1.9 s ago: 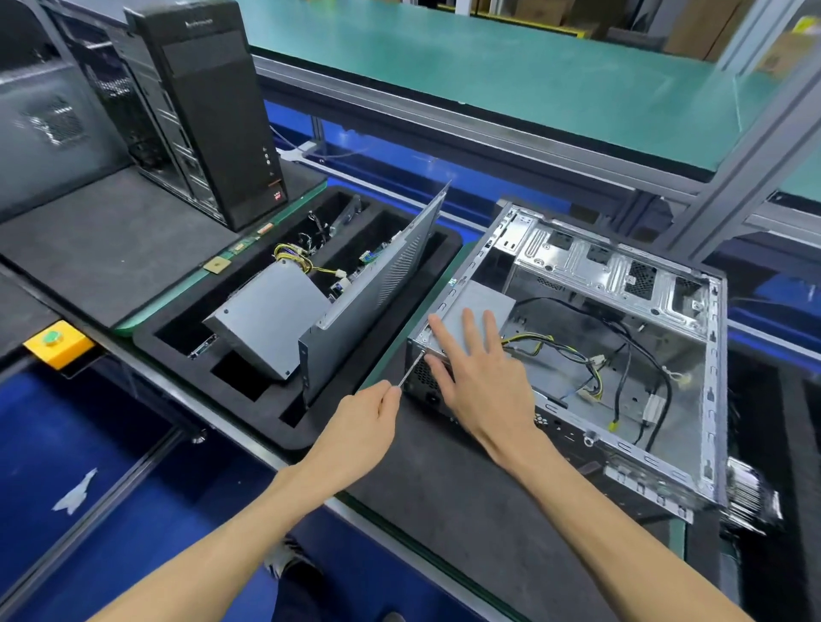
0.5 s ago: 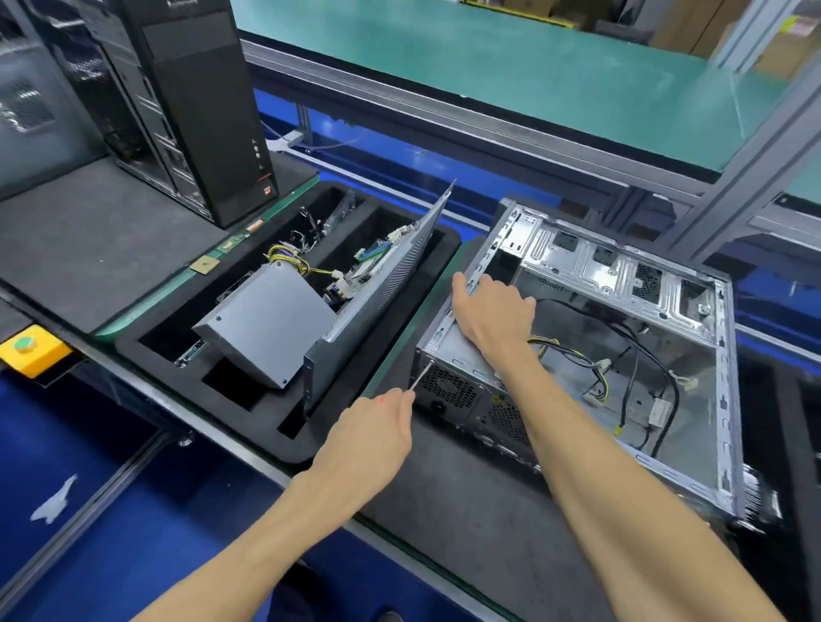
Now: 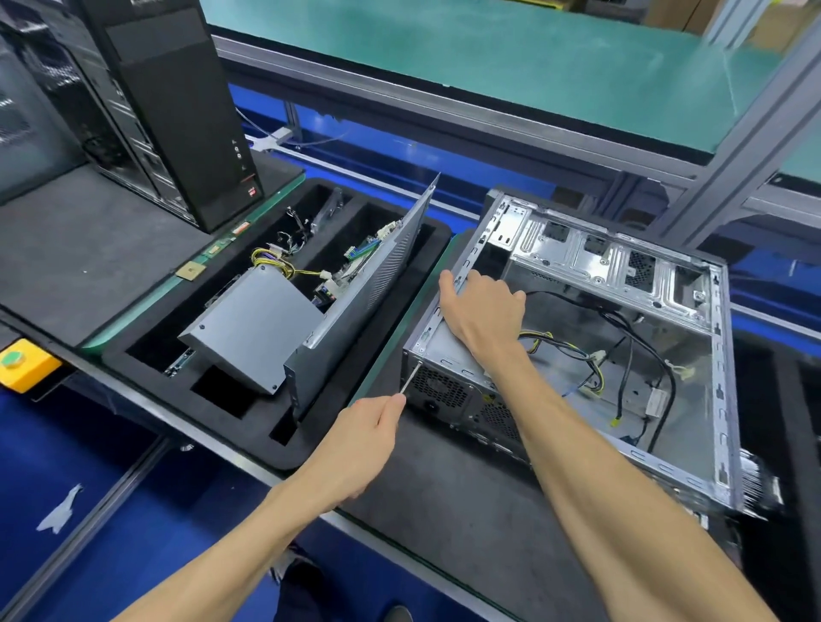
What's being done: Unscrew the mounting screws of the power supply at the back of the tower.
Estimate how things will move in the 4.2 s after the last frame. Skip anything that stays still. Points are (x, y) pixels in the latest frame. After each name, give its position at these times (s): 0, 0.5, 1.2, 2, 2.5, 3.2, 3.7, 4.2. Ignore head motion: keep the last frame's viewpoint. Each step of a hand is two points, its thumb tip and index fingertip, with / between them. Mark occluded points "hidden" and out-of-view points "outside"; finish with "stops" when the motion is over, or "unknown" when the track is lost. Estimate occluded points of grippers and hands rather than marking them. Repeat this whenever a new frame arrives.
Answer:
yellow-handled screwdriver: (395, 401) (385, 417) (377, 414) (388, 416) (394, 409) (398, 411) (386, 427) (381, 422)
left hand: (397, 391)/(374, 428) (408, 393)/(385, 430) (390, 413)/(371, 419) (394, 406)/(372, 444) (402, 403)/(378, 445) (401, 400)/(386, 447) (408, 407)/(396, 438) (388, 422)/(395, 424)

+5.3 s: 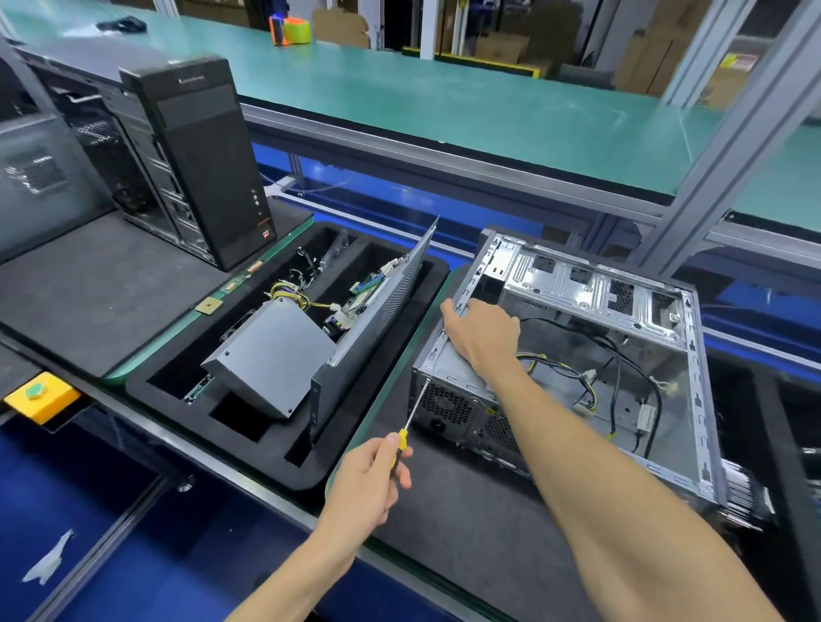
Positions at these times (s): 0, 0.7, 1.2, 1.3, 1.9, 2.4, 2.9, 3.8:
left hand: (392, 431)/(410, 456) (395, 439)/(384, 443) (394, 432)/(413, 448) (397, 433)/(418, 453) (395, 430)/(407, 451) (406, 440)/(396, 443) (406, 436)/(403, 458) (386, 433)/(394, 454)
right hand: (452, 299)/(465, 331) (452, 299)/(465, 331) (451, 297)/(465, 328) (461, 291)/(467, 322) (436, 402)/(409, 410) (420, 391)/(405, 393) (418, 387)/(410, 388) (422, 384)/(412, 383)

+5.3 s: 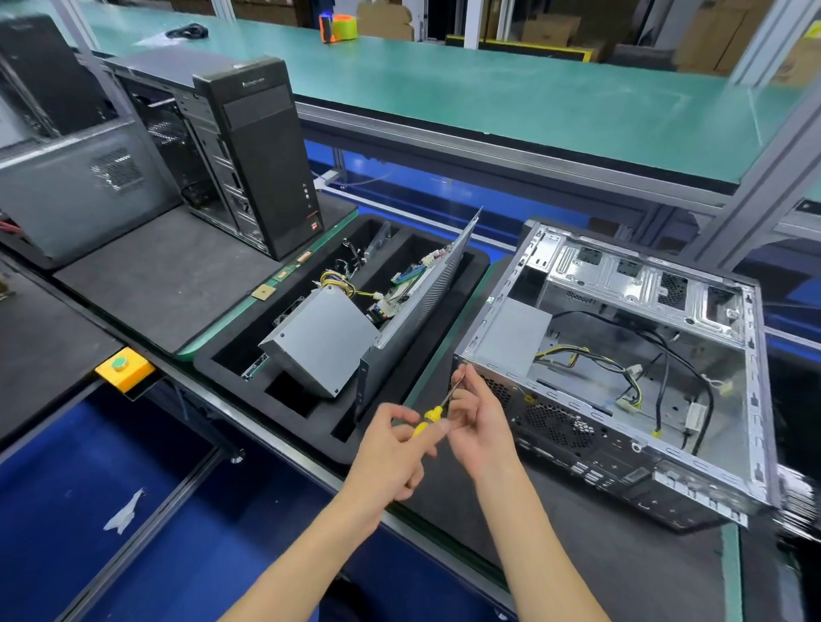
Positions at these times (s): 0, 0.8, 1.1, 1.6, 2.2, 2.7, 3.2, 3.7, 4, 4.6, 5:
left hand: (443, 419)/(422, 424) (435, 431)/(412, 422) (419, 416)/(427, 435) (429, 428)/(415, 433) (420, 424)/(415, 435) (424, 425)/(411, 432) (429, 428)/(415, 438) (422, 422)/(447, 452) (450, 429)/(430, 443) (448, 433)/(436, 444) (433, 417)/(449, 445)

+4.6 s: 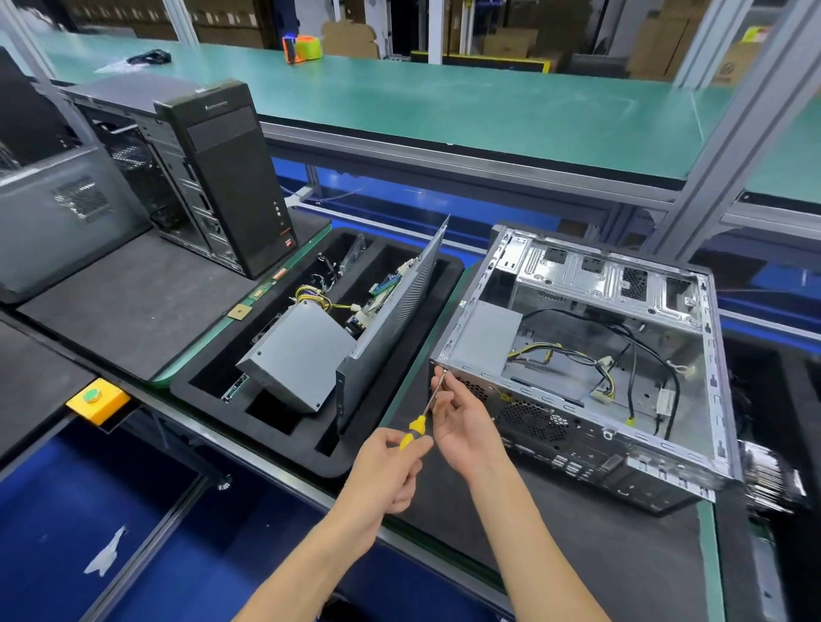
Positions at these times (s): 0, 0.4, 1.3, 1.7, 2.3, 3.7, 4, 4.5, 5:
yellow-handled screwdriver: (418, 425) (419, 422) (416, 421) (414, 418) (422, 454) (458, 455) (463, 448) (455, 470) (456, 482)
small silver screw: (444, 373) (442, 373) (442, 370) (442, 372) (455, 411) (489, 484) stops
left hand: (427, 437)/(417, 449) (412, 422)/(430, 449) (405, 418)/(425, 447) (420, 424)/(416, 445) (415, 449)/(421, 482) (456, 462)/(464, 481) (461, 455)/(468, 474) (456, 475)/(459, 498) (457, 486)/(457, 508)
right hand: (443, 377)/(433, 374) (443, 377)/(430, 372) (441, 373)/(434, 372) (440, 373)/(434, 373) (458, 409)/(452, 414) (477, 406)/(464, 400) (484, 400)/(470, 396) (469, 442)/(453, 438) (467, 456)/(452, 451)

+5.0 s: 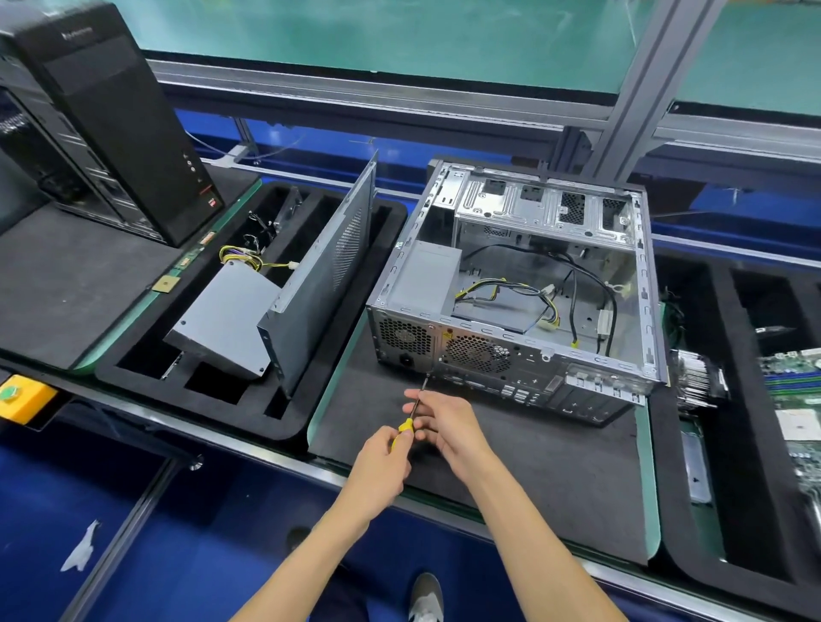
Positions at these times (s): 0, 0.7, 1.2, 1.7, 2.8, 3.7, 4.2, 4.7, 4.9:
yellow-handled screwdriver: (407, 425) (409, 390) (403, 383) (404, 384) (408, 380) (411, 386) (404, 379) (411, 383) (408, 385)
left hand: (408, 428)/(410, 448) (409, 397)/(422, 413) (405, 390)/(400, 410) (408, 388)/(397, 414) (408, 378)/(400, 415) (411, 379)/(414, 418) (405, 374)/(390, 412) (415, 375)/(416, 406) (422, 395)/(402, 416)
right hand: (417, 399)/(402, 396) (425, 348)/(404, 347) (424, 343)/(402, 348) (441, 288)/(444, 283) (427, 300)/(426, 269) stops

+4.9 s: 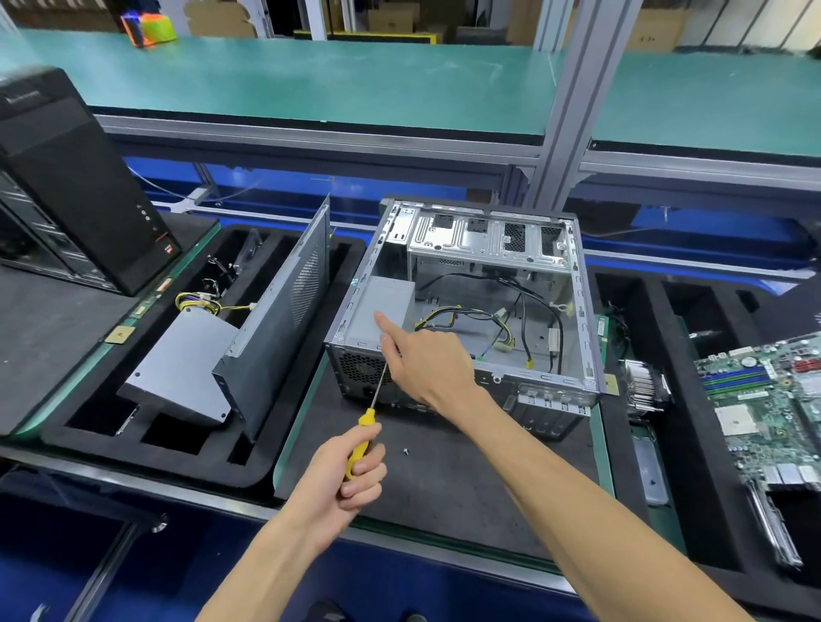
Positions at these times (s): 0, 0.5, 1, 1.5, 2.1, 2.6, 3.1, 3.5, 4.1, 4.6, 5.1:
left hand: (382, 427)/(363, 450) (370, 421)/(385, 444) (363, 424)/(363, 438) (373, 415)/(361, 441) (373, 420)/(360, 441) (366, 414)/(372, 442) (365, 418)/(359, 437) (356, 414)/(379, 444) (375, 419)/(368, 436) (367, 416)/(368, 438) (364, 413)/(380, 436)
right hand: (388, 332)/(380, 302) (387, 333)/(379, 304) (388, 329)/(381, 302) (389, 328)/(382, 302) (393, 329)/(381, 304) (395, 332)/(381, 307) (396, 331)/(381, 305) (396, 332)/(382, 305) (395, 331)/(379, 305) (398, 318)/(398, 306) (386, 379)/(363, 381)

